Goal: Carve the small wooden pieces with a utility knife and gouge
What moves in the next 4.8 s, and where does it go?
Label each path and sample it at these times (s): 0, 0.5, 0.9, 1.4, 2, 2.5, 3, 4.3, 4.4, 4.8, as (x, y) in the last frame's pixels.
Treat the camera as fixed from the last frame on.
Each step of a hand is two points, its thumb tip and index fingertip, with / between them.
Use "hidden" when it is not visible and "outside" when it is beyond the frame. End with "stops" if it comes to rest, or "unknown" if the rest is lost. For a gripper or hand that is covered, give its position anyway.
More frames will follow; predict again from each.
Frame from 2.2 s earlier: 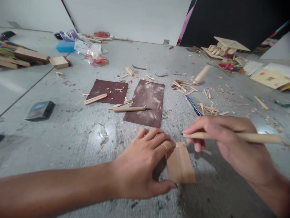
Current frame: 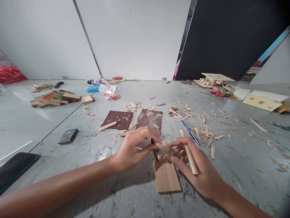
wooden-handled carving gouge: (189, 153) (194, 150) (192, 151) (194, 151) (194, 155) (199, 160) (198, 166) (202, 160) (202, 160) (201, 163)
short broken wooden strip: (164, 147) (169, 144) (168, 155) (168, 154) (169, 151) (171, 156) (172, 163) (211, 98) stops
left hand: (158, 143)/(159, 143) (140, 120)/(143, 116) (162, 152)/(164, 146) (161, 153)/(163, 147) (159, 148)/(159, 150) (161, 155)/(152, 161) (162, 160)/(154, 165) (174, 206)/(161, 165) (170, 203)/(161, 166) (165, 196)/(165, 162)
right hand: (173, 156)/(173, 147) (178, 151)/(179, 146) (178, 144)/(174, 146) (179, 142)/(174, 149) (177, 153)/(172, 147) (180, 154)/(177, 165) (180, 164)/(179, 165) (187, 151)/(180, 160) (187, 150)/(178, 159) (186, 152)/(176, 161)

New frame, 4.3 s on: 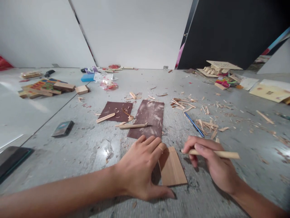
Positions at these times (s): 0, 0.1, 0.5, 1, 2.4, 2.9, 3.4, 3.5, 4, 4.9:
wooden-handled carving gouge: (211, 154) (211, 154) (210, 158) (212, 160) (192, 160) (194, 161) (198, 159) (198, 160) (196, 162) (196, 162)
flat wooden board with jagged edge: (172, 167) (173, 166) (173, 167) (173, 168) (173, 174) (172, 179) (171, 177) (172, 178) (169, 180) (170, 180)
left hand: (179, 200)/(164, 159) (174, 196)/(164, 159) (169, 189)/(168, 156) (168, 191)/(177, 150) (178, 202)/(163, 164) (161, 178)/(170, 169) (164, 191)/(169, 165) (163, 189)/(170, 165) (159, 187)/(171, 167) (160, 186)/(172, 167)
right hand: (193, 144)/(185, 154) (193, 143)/(183, 153) (192, 146)/(181, 155) (191, 150)/(184, 164) (177, 155)/(173, 166) (178, 158)/(176, 171) (182, 157)/(180, 170) (182, 158)/(181, 172) (179, 159)/(178, 173) (181, 160)/(179, 176)

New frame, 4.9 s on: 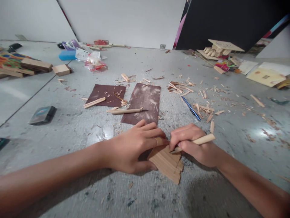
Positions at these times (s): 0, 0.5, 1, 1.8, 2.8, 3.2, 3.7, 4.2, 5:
wooden-handled carving gouge: (193, 144) (195, 144) (195, 142) (200, 147) (190, 134) (190, 134) (190, 136) (193, 136) (196, 140)
flat wooden board with jagged edge: (167, 162) (166, 163) (167, 162) (168, 163) (177, 161) stops
left hand: (156, 167)/(169, 150) (157, 168)/(169, 148) (157, 167)/(169, 148) (160, 171)/(169, 146) (177, 181)/(172, 138) (172, 172)/(194, 138) (168, 167)/(184, 148) (167, 166)/(185, 146) (166, 164)/(186, 144)
right hand: (178, 143)/(176, 157) (179, 143)/(178, 157) (179, 140)/(177, 154) (184, 143)/(178, 152) (177, 139)/(179, 149) (177, 142)/(183, 152) (176, 142)/(187, 150) (178, 138)/(182, 150) (180, 136)/(181, 149)

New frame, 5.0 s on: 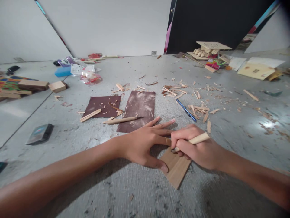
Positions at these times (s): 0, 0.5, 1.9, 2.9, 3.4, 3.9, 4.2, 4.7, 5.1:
wooden-handled carving gouge: (191, 143) (193, 142) (198, 155) (205, 169) (207, 169) (208, 166) (235, 158) (251, 172) (258, 162)
flat wooden board with jagged edge: (176, 167) (176, 166) (177, 170) (180, 167) (180, 167) (182, 166) (183, 157) (195, 168) (179, 175)
left hand: (165, 172)/(183, 148) (166, 172)/(185, 147) (177, 188)/(170, 156) (188, 198)/(168, 159) (187, 197)/(168, 156) (188, 198)/(170, 156) (183, 183)/(174, 141) (190, 195)/(181, 143) (178, 201)/(176, 158)
right hand: (176, 140)/(178, 153) (177, 141)/(179, 153) (181, 146)/(186, 161) (186, 154)/(191, 168) (188, 155)/(189, 171) (189, 154)/(188, 168) (216, 133)/(204, 129) (214, 146)/(218, 152) (241, 134)/(212, 133)

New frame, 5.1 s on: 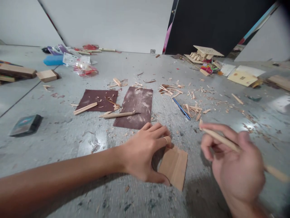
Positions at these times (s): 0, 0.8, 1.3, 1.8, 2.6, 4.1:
wooden-handled carving gouge: (242, 151) (198, 143) (196, 148) (195, 148) (191, 147) (192, 145)
left hand: (173, 189)/(172, 151) (166, 184)/(176, 151) (165, 179)/(174, 151) (166, 180)/(173, 151) (167, 183)/(172, 153) (171, 187)/(174, 153)
right hand: (230, 128)/(205, 128) (180, 140)/(180, 151) (181, 144)/(181, 158) (180, 145)/(182, 160) (179, 146)/(180, 160) (180, 144)/(179, 157)

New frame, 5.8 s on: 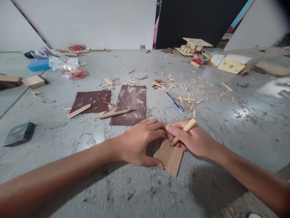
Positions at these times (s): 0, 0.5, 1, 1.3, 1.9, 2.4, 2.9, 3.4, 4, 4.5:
wooden-handled carving gouge: (183, 133) (184, 132) (184, 130) (184, 131) (186, 134) (187, 134) (192, 141) (194, 141) (194, 140) (196, 143)
right hand: (165, 127)/(173, 142) (168, 121)/(174, 141) (170, 119)/(176, 139) (169, 120)/(176, 140) (174, 132)/(175, 143) (175, 136)/(177, 148) (179, 137)/(178, 148) (181, 138)/(178, 148) (180, 138)/(178, 149) (183, 139)/(179, 149)

